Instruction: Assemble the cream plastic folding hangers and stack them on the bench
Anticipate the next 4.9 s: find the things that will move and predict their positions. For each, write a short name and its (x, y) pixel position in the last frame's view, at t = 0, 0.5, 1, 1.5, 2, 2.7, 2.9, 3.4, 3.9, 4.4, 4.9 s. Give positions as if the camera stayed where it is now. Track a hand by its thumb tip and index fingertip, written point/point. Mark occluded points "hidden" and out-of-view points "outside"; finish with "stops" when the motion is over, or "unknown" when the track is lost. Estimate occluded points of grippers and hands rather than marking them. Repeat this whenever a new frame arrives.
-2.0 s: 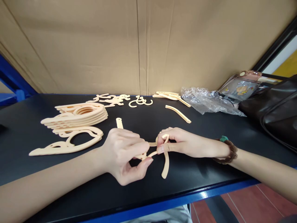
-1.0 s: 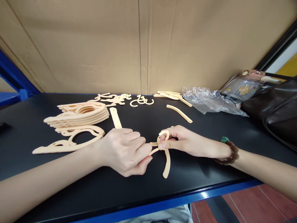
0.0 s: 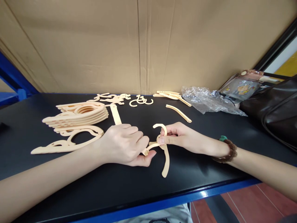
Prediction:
cream plastic hanger hook: (165, 132) (165, 132) (164, 113) (143, 96) (141, 107) (152, 112) (154, 113) (159, 119) (158, 119) (157, 117) (155, 115)
cream plastic hanger inner arm: (117, 120) (118, 120) (111, 122) (136, 121) (122, 139) (123, 145) (126, 146) (129, 151) (128, 152) (130, 148) (131, 146)
cream plastic hanger inner arm: (179, 112) (179, 112) (173, 107) (174, 111) (164, 123) (164, 127) (164, 127) (165, 133) (165, 134) (164, 137) (164, 137)
left hand: (153, 148)/(136, 148) (152, 146)/(143, 143) (150, 131)/(147, 131) (148, 121)/(143, 122) (145, 119)/(146, 124) (151, 124)/(157, 124) (151, 127)/(158, 127) (155, 139)/(162, 137) (155, 140)/(160, 139) (153, 139)/(159, 136) (153, 137)/(156, 138)
right hand: (157, 142)/(165, 146) (156, 141)/(166, 146) (171, 110)/(180, 119) (180, 111)/(181, 116) (167, 124)/(171, 125) (167, 130)/(170, 128) (169, 130)/(170, 128) (167, 134)/(169, 132) (166, 134)/(169, 133) (165, 136)/(166, 136) (165, 133)/(168, 136)

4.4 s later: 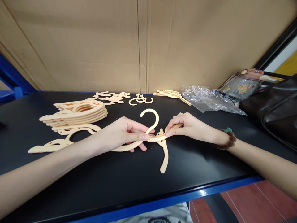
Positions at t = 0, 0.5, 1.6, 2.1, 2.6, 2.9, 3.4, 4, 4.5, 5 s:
cream plastic hanger hook: (156, 116) (155, 113) (166, 103) (166, 114) (167, 113) (170, 111) (166, 111) (169, 111) stops
cream plastic hanger inner arm: (129, 147) (130, 145) (148, 123) (153, 127) (161, 126) (158, 127) (160, 130) (160, 125) (161, 126) (161, 128)
cream plastic hanger inner arm: (164, 136) (163, 136) (172, 115) (173, 117) (175, 115) (177, 113) (174, 109) (177, 109) stops
notched cream hanger end piece: (166, 151) (166, 151) (166, 151) (166, 151) (166, 151) (163, 155) (148, 165) (148, 144) (137, 121) (138, 128)
left hand: (153, 138)/(158, 135) (153, 136)/(156, 137) (139, 126)/(146, 123) (131, 127)/(150, 125) (145, 140)/(163, 139) (149, 152)/(165, 150) (152, 152)/(165, 150) (152, 149)/(148, 138) (138, 121)/(134, 126) (149, 133)/(132, 133)
right hand: (165, 134)/(166, 134) (164, 132)/(167, 135) (173, 118)/(172, 115) (174, 116)/(167, 116) (170, 123)/(166, 113) (175, 123)/(165, 112) (168, 129)/(162, 126) (165, 129)/(164, 127) (169, 129)/(169, 130) (165, 134)/(169, 132)

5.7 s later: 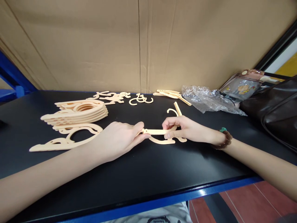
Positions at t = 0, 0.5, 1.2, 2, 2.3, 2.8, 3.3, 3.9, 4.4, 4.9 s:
cream plastic hanger hook: (173, 110) (171, 111) (169, 112) (173, 110) (177, 113) (165, 116) (159, 118) (157, 119) (170, 131) (163, 117)
cream plastic hanger inner arm: (159, 132) (159, 132) (158, 133) (157, 132) (158, 129) (156, 133) (152, 135) (153, 125) (152, 116) (151, 124)
cream plastic hanger inner arm: (178, 110) (177, 110) (173, 111) (179, 111) (184, 113) (178, 124) (174, 125) (178, 124) (178, 117) (174, 121)
notched cream hanger end piece: (141, 131) (141, 131) hidden hidden hidden (147, 117) (140, 114) (140, 111) (144, 128) (150, 118)
left hand: (147, 135)/(135, 137) (147, 135)/(135, 137) (146, 135)/(136, 138) (146, 134)/(139, 132) (143, 131)/(138, 132) (134, 128)/(142, 131) (139, 127)/(142, 130) (146, 127)/(147, 124) (140, 119)/(143, 122) (146, 126)/(146, 125)
right hand: (164, 138)/(167, 135) (163, 138)/(167, 136) (163, 139)/(166, 136) (162, 138)/(165, 134) (170, 118)/(169, 116) (173, 119)/(173, 125) (171, 130)/(167, 127) (168, 130)/(166, 125) (172, 120)/(169, 119) (169, 125)/(166, 123)

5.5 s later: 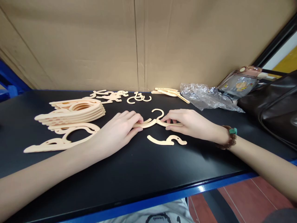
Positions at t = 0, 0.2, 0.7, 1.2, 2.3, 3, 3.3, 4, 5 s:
cream plastic hanger hook: (161, 111) (160, 111) (152, 119) (147, 117) (137, 116) (119, 116) (114, 113) (120, 115) (121, 116)
cream plastic hanger inner arm: (146, 125) (145, 125) (143, 129) (135, 113) (125, 115) (96, 124) (87, 123) (104, 120) (103, 121)
cream plastic hanger inner arm: (167, 125) (167, 124) (163, 130) (167, 127) (156, 135) (148, 142) (148, 141) (150, 137) (150, 137)
notched cream hanger end piece: (147, 121) hidden hidden hidden (132, 113) (100, 110) (88, 112) (109, 111) (109, 112)
notched cream hanger end piece: (168, 141) (168, 141) (168, 141) (166, 142) (170, 127) (171, 126) (169, 131) (167, 134) (168, 136)
left hand: (143, 127)/(141, 128) (141, 127)/(143, 126) (132, 127)/(150, 122) (145, 132)/(152, 124) (153, 145)/(151, 141) (150, 142)/(144, 147) (150, 141)/(143, 145) (151, 141)/(145, 141) (153, 139)/(146, 142)
right hand: (167, 127)/(162, 125) (166, 126)/(161, 123) (165, 132)/(158, 129) (165, 149)/(170, 145) (177, 123)/(174, 130) (168, 127)/(171, 129) (166, 136)/(166, 137) (165, 141)/(156, 135) (165, 145)/(158, 141)

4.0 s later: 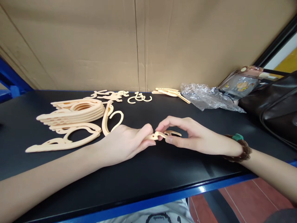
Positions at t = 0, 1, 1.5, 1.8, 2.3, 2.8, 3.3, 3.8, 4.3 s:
left hand: (152, 141)/(145, 141) (153, 139)/(147, 142) (158, 142)/(150, 143) (159, 141)/(153, 138) (154, 135)/(146, 137) (155, 135)/(145, 138) stops
right hand: (166, 141)/(157, 135) (165, 146)/(159, 141) (165, 146)/(160, 143) (165, 145)/(160, 141) (165, 137)/(155, 130) (164, 142)/(157, 137) (163, 145)/(159, 141) (163, 146)/(157, 139) (161, 146)/(161, 142)

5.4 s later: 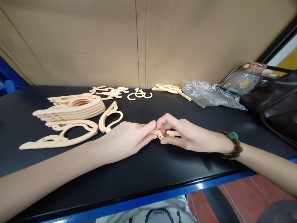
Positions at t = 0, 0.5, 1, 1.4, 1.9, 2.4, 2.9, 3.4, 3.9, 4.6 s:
cream plastic hanger hook: (121, 115) (124, 115) (126, 115) (128, 115) (126, 115) (127, 114) (128, 112) (128, 110) (128, 109) hidden
cream plastic hanger inner arm: (103, 118) (106, 116) (108, 116) (111, 116) (109, 117) (112, 116) (111, 108) (112, 108) (117, 108) (105, 124)
cream plastic hanger inner arm: (153, 132) (155, 133) (155, 133) (153, 134) (153, 133) (151, 131) (148, 122) (148, 123) (147, 127) (163, 125)
notched cream hanger end piece: (112, 110) (115, 110) (116, 110) (118, 110) (118, 110) (120, 109) (121, 108) (122, 107) (122, 106) (110, 123)
notched cream hanger end piece: (170, 133) (170, 134) (166, 135) (167, 136) (174, 131) (170, 131) (168, 124) (168, 124) (176, 126) (178, 108)
left hand: (155, 136)/(152, 136) (157, 137)/(156, 140) (156, 135)/(155, 138) (158, 136)/(157, 133) (157, 137)/(156, 135) (156, 135)/(143, 140) (151, 126)/(149, 125) (151, 126)/(148, 125) (152, 131)/(149, 129) (148, 132)/(156, 131)
right hand: (162, 141)/(159, 133) (163, 143)/(172, 137) (165, 140)/(176, 134) (166, 141)/(176, 134) (168, 144)/(170, 139) (169, 139)/(172, 139) (171, 127)/(168, 133) (171, 127)/(168, 132) (169, 138)/(173, 134) (181, 112)/(177, 115)

